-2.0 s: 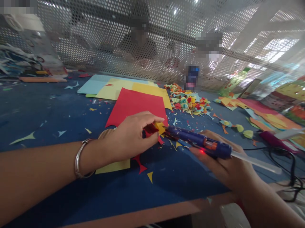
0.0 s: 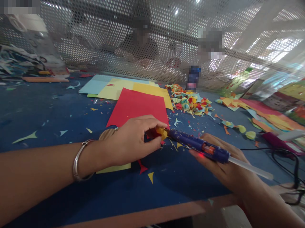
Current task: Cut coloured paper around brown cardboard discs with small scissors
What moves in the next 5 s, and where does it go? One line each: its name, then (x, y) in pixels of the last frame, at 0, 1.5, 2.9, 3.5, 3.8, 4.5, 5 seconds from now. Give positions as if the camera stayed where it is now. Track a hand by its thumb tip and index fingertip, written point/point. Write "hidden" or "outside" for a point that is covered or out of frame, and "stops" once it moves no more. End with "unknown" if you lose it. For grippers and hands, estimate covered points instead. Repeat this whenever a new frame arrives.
blue hot glue gun: (201, 146) (205, 147) (187, 117) stops
folded yellow and red paper piece: (161, 132) (160, 131) (156, 113) (129, 102) (133, 107) (136, 111) (134, 109)
small dark thread snips: hidden hidden (168, 129) (162, 120) (158, 127) (157, 134) (153, 145)
left hand: (160, 138)/(169, 129) (159, 136)/(166, 127) (158, 117)/(159, 107) (131, 104)/(132, 95) (133, 111)/(135, 100) (135, 114)/(138, 104) (134, 111)/(137, 102)
right hand: (193, 150)/(195, 153) (194, 152)/(199, 153) (187, 133)/(184, 135) (171, 127)/(170, 130) (166, 131)/(166, 135) (164, 139)/(166, 143) (162, 153)/(164, 156)

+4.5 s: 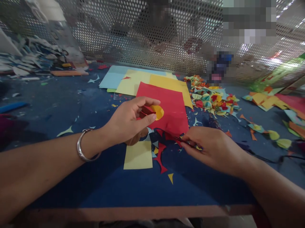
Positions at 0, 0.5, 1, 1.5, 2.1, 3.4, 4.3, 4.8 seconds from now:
folded yellow and red paper piece: (157, 112) (155, 110) (154, 110) (158, 115) (151, 102) (171, 125) (175, 129) (190, 139)
small dark thread snips: (180, 140) (176, 150) (179, 156) stops
left hand: (157, 116)/(159, 104) (156, 113)/(158, 102) (156, 112)/(157, 102) (158, 118)/(161, 107) (151, 101)/(151, 96) (172, 130)/(164, 129) (169, 134)/(165, 129) (145, 109)/(139, 93)
right hand: (184, 142)/(185, 145) (182, 156)/(183, 157) (197, 143)/(194, 146) (203, 140)/(200, 142) (191, 136)/(189, 137) (172, 134)/(172, 137) (178, 133)/(180, 141) (191, 139)/(200, 147)

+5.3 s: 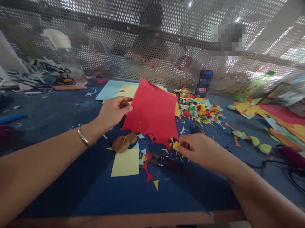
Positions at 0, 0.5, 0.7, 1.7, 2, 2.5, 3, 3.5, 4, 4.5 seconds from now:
small dark thread snips: (166, 163) (166, 163) (166, 163) (166, 163) (166, 163) (166, 163) (165, 162) (164, 173) (168, 144) (169, 142)
red paper sheet: (152, 113) (137, 88) (133, 84) (135, 100) stops
pale yellow paper square: (126, 162) (126, 162) (126, 162) (126, 162) (126, 162) (126, 162) (122, 162) (127, 154) (150, 153) (151, 153)
left hand: (135, 107)/(133, 101) (119, 96)/(117, 99) (118, 96)/(115, 96) (137, 113)/(139, 109) (137, 140)/(135, 134) (129, 139)/(132, 127) (130, 155)/(128, 149) (132, 145)/(128, 145) (158, 143)/(152, 143) (160, 142)/(153, 144)
right hand: (180, 146)/(190, 153) (180, 145)/(189, 152) (180, 145)/(189, 152) (178, 145)/(190, 152) (176, 145)/(187, 153) (176, 141)/(183, 144) (167, 163)/(173, 163) (168, 174)/(173, 177) (168, 150)/(175, 154) (163, 144)/(164, 140)

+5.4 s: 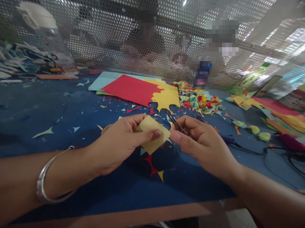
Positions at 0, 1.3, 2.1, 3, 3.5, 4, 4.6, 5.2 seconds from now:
small dark thread snips: (178, 126) (174, 129) (172, 130) stops
pale yellow paper square: (152, 134) (149, 128) (150, 130) (150, 134) (151, 137) stops
left hand: (168, 132)/(160, 131) (165, 126)/(158, 125) (165, 129)/(159, 127) (166, 129)/(159, 132) (166, 134)/(161, 134) (168, 132)/(159, 136) (164, 132)/(162, 132) (164, 131)/(161, 133)
right hand: (167, 134)/(174, 136) (169, 134)/(179, 142) (169, 135)/(176, 143) (169, 136)/(174, 145) (168, 135)/(174, 144) (168, 136)/(175, 146) stops

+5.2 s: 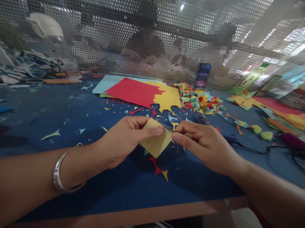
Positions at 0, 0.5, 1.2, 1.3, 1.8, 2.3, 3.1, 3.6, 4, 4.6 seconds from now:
pale yellow paper square: (155, 138) (156, 140) (157, 139) (158, 139) (158, 140) (158, 141) (160, 144) (160, 146) (160, 148) (161, 149)
left hand: (167, 131)/(165, 133) (169, 135)/(164, 136) (166, 132)/(165, 134) (165, 133)/(165, 134) (166, 133)/(165, 135) (167, 133)/(167, 135) (170, 137)/(166, 139) (170, 134)/(165, 138) (171, 135)/(167, 140) (171, 137)/(167, 142)

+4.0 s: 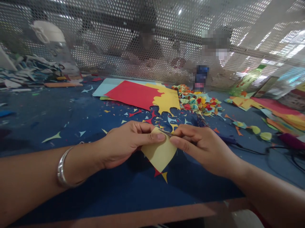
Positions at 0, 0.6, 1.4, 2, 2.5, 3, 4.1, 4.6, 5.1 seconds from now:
small dark thread snips: (173, 135) (173, 135) (172, 137) (172, 137) (178, 127) (181, 122) (183, 129) (184, 127) (177, 140)
pale yellow paper square: (159, 149) (159, 151) (160, 153) (159, 155) (138, 146) hidden hidden hidden (134, 143)
left hand: (170, 136)/(166, 142) (170, 138)/(166, 144) (173, 141)/(168, 145) (174, 141)/(168, 147) (151, 137)/(138, 143) (160, 141)/(164, 136) (162, 142)/(161, 143) (161, 140)/(160, 142) (158, 117)/(155, 117)
right hand: (170, 138)/(175, 148) (169, 139)/(176, 149) (169, 140)/(173, 149) (169, 140)/(174, 150) (174, 131)/(181, 141) (177, 127)/(187, 135) (173, 132)/(183, 135) (175, 131)/(184, 134) (167, 143)/(177, 143)

